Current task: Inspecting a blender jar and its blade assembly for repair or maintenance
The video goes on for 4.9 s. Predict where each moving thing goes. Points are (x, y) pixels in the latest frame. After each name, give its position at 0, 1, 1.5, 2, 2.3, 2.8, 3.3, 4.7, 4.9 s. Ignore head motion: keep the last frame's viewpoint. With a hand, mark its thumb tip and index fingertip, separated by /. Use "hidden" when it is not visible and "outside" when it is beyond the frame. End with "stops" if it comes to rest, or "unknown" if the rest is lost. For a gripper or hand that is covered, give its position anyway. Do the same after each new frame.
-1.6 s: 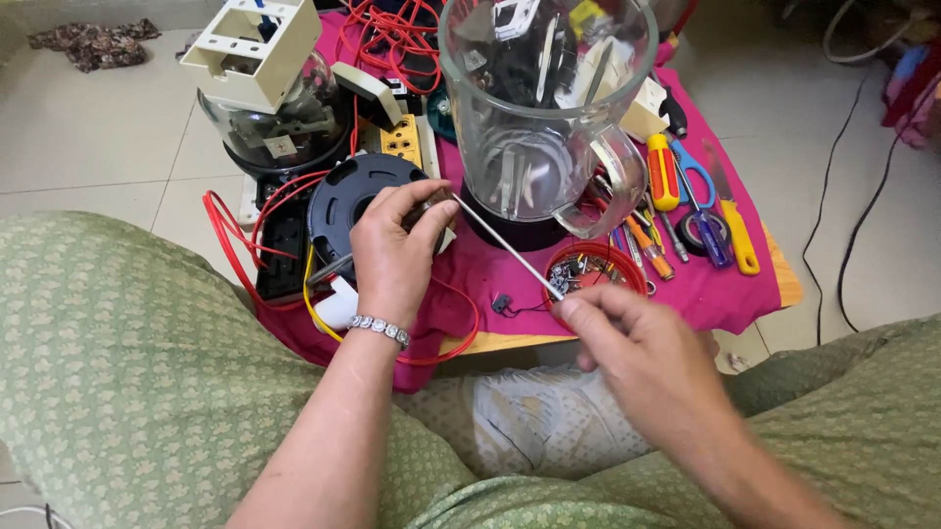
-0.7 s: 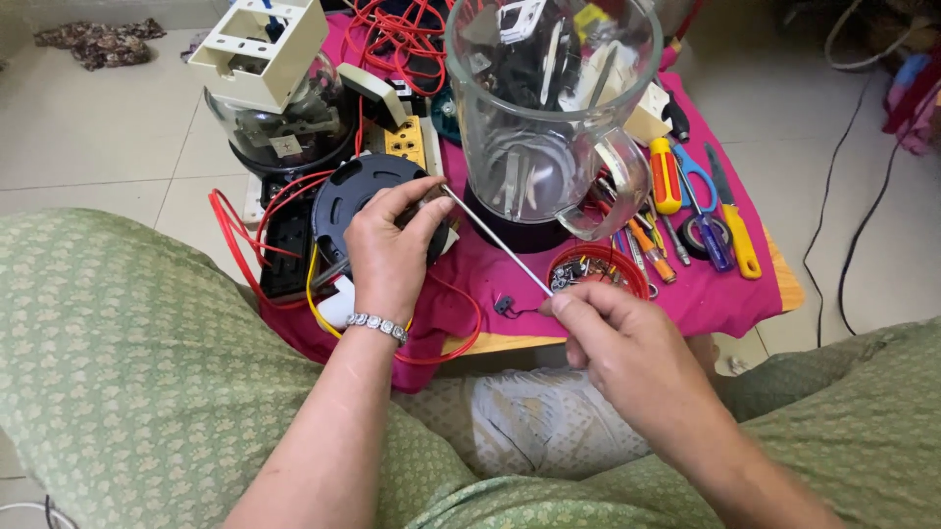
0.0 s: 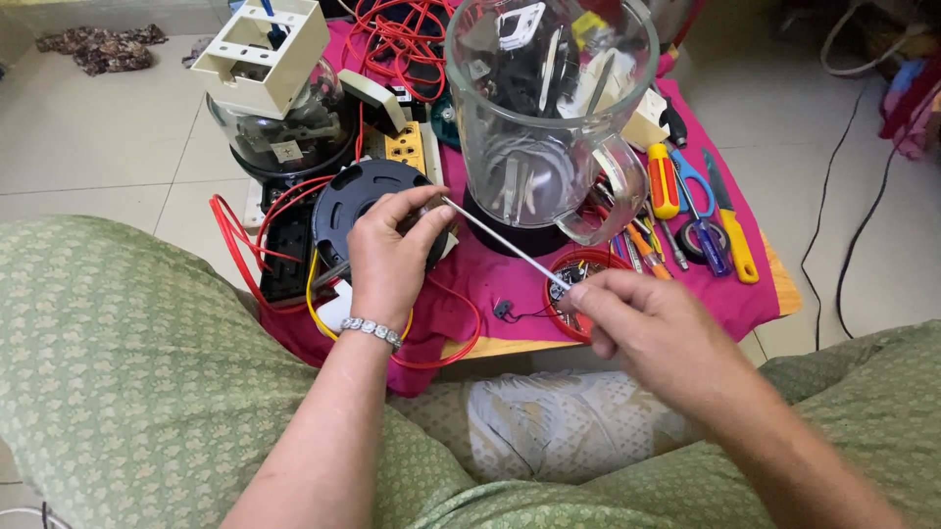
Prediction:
long thin screwdriver: (532, 263) (529, 259) (525, 254) (498, 272) (515, 272) (600, 341) (695, 234) hidden hidden
L-shaped metal socket wrench: (376, 242) hidden hidden hidden hidden hidden (375, 152) (469, 210) (492, 211)
left hand: (446, 215)/(444, 195) (427, 199)/(442, 188) (415, 193)/(437, 185) (413, 199)/(417, 181) (415, 197)/(425, 186) (404, 183)/(408, 156) (418, 141)/(400, 90) (347, 167)/(361, 172) (381, 163)/(397, 172)
right hand: (577, 299)/(566, 317) (578, 295)/(561, 301) (559, 302)/(546, 303) (531, 334)/(522, 314) (544, 335)/(534, 312) (644, 361)/(620, 350) (717, 266)/(708, 250) (527, 274)/(561, 203) (545, 238)/(553, 197)

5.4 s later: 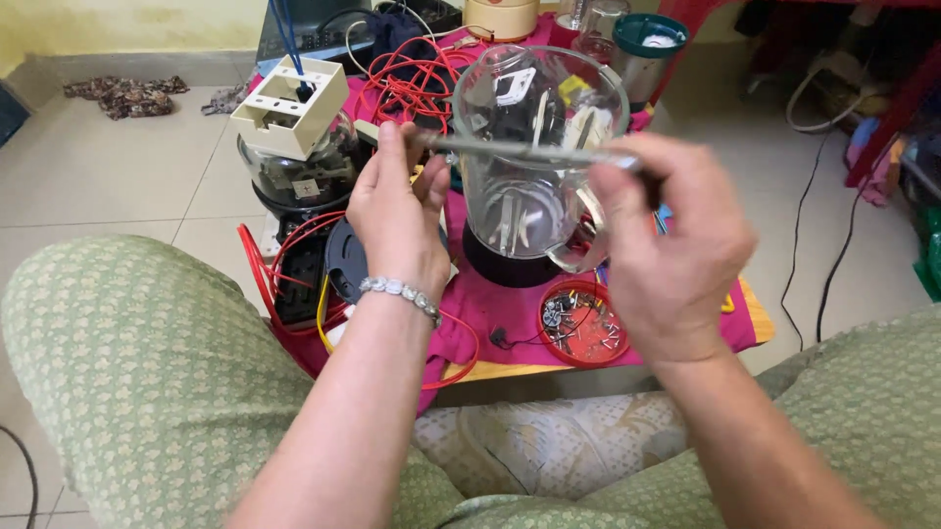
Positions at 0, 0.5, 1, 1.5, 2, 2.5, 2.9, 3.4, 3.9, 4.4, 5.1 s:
glass blender jar with black base: (532, 165) (532, 165) (514, 153) (517, 149) (518, 145) (521, 147) (524, 150) (522, 149) (519, 149) (525, 156) (531, 152)
L-shaped metal socket wrench: (526, 151) (564, 124) (532, 145) (523, 142) (523, 140) (523, 160) (522, 162) (520, 168) (514, 164) (520, 169) (529, 151)
left hand: (383, 131)/(410, 129) (428, 203)/(411, 183) (467, 237)/(451, 176) (468, 241)/(452, 174) (468, 240)/(452, 172) (471, 239)/(454, 174) (469, 240)/(452, 175) (469, 239)/(452, 176) (470, 239)/(450, 176) (470, 247)/(453, 184) (475, 251)/(457, 184)
right hand: (598, 166)/(610, 151) (580, 95)/(592, 75) (550, 117)/(549, 98) (540, 120)/(536, 109) (534, 118)/(535, 113) (539, 133)/(549, 150) (531, 136)/(540, 152) (529, 138)/(540, 152) (516, 148)/(522, 160) (532, 145)/(544, 161) (544, 121)/(553, 132)

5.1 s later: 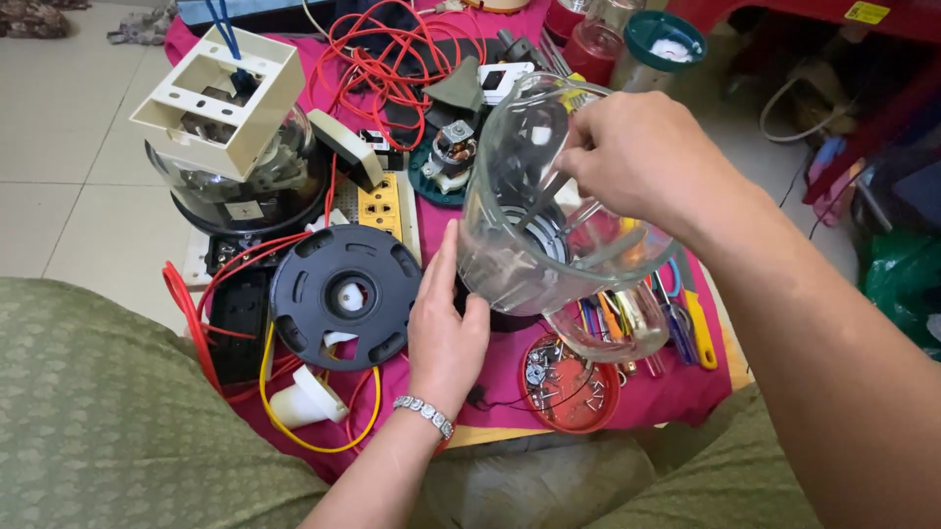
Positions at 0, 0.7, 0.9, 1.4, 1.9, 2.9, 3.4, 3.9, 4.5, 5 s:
L-shaped metal socket wrench: (547, 195) (546, 202) (547, 203) (545, 207) (542, 211) (544, 213) (552, 197) (707, 191) (673, 193) (673, 187)
right hand: (571, 162)/(578, 175) (564, 173)/(572, 182) (560, 176)/(568, 176) (562, 183)/(561, 180) (560, 182)/(560, 194) (559, 189)/(563, 211) (588, 180)/(578, 174) (751, 222)/(747, 224) (701, 229)/(686, 214) (696, 225)/(682, 208)

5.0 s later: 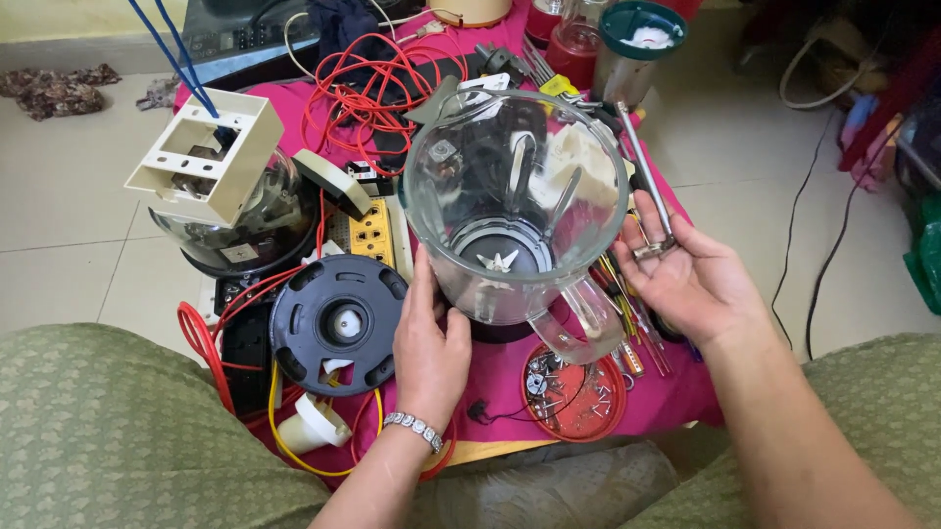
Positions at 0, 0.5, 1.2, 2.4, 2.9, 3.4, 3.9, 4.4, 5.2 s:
cream plastic switch box: (576, 169) (576, 169) (576, 169) (576, 169) (579, 160) (581, 159) (600, 151) (526, 92) (511, 97)
right hand: (676, 215)/(660, 199) (671, 219)/(651, 206) (669, 222)/(656, 212) (548, 144)/(563, 132) (560, 174)/(550, 149) (562, 176)/(596, 157) (570, 157)/(600, 142) (542, 133)/(534, 105) (528, 160)/(526, 142)

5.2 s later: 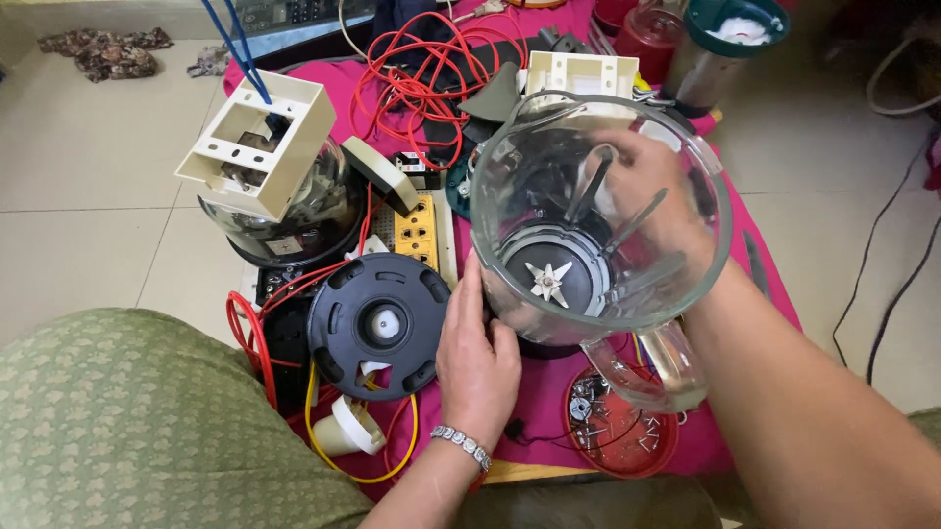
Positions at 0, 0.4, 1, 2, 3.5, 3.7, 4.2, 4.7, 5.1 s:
glass blender jar with black base: (584, 232) (584, 232) (580, 230) (589, 239) (737, 301) (682, 306) (660, 318) stops
left hand: (493, 333)/(471, 255) (498, 330)/(472, 254) (507, 335)/(480, 259) (512, 350)/(475, 269) (522, 312)/(521, 265) (500, 300)/(500, 273) (491, 291)/(497, 342) (502, 268)/(512, 324) (504, 265)/(509, 320)
right hand: (597, 164)/(594, 142) (702, 215)/(712, 216) (666, 290)/(657, 254) (698, 229)/(646, 218) (804, 292)/(749, 278) (766, 276)/(729, 278) (746, 293)/(735, 259) (740, 244)/(778, 208) (798, 253)/(744, 258)

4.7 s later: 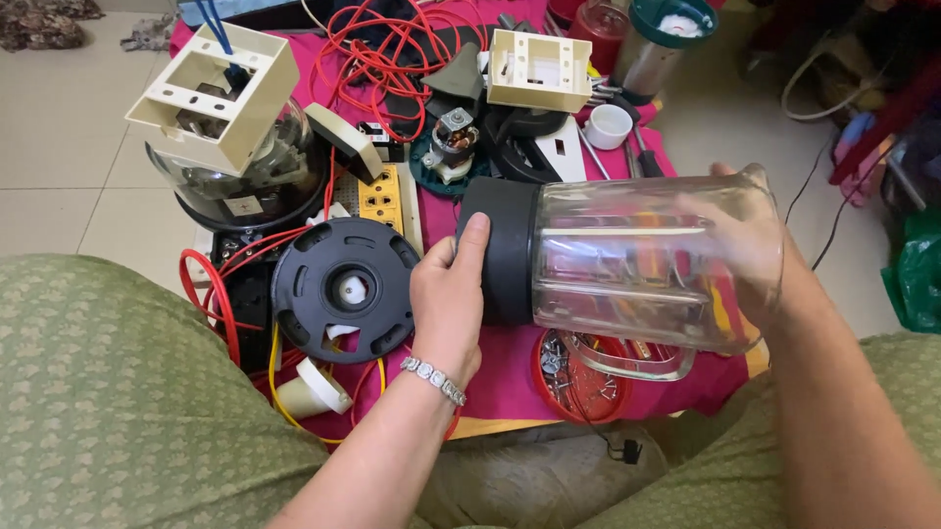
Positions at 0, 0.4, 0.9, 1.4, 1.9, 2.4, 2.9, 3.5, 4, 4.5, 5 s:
glass blender jar with black base: (620, 262) (618, 259) (620, 266) (616, 264) (617, 242) (598, 235) (602, 241) (627, 258) (621, 255) (634, 264) (626, 261)
left hand: (474, 222)/(484, 275) (476, 220)/(481, 273) (498, 190)/(463, 248) (485, 175)/(460, 234) (453, 176)/(443, 237) (452, 194)/(444, 226) (473, 191)/(458, 233) (482, 190)/(473, 244) (471, 191)/(470, 245) (484, 194)/(477, 244) (477, 190)/(474, 240)
right hand: (683, 205)/(714, 176) (731, 201)/(687, 213) (713, 216)/(680, 220) (701, 228)/(671, 230) (708, 224)/(673, 211) (675, 243)/(647, 213) (677, 275)/(649, 241) (710, 209)/(700, 236) (705, 235)/(684, 266) (728, 245)/(702, 270) (725, 225)/(701, 265)

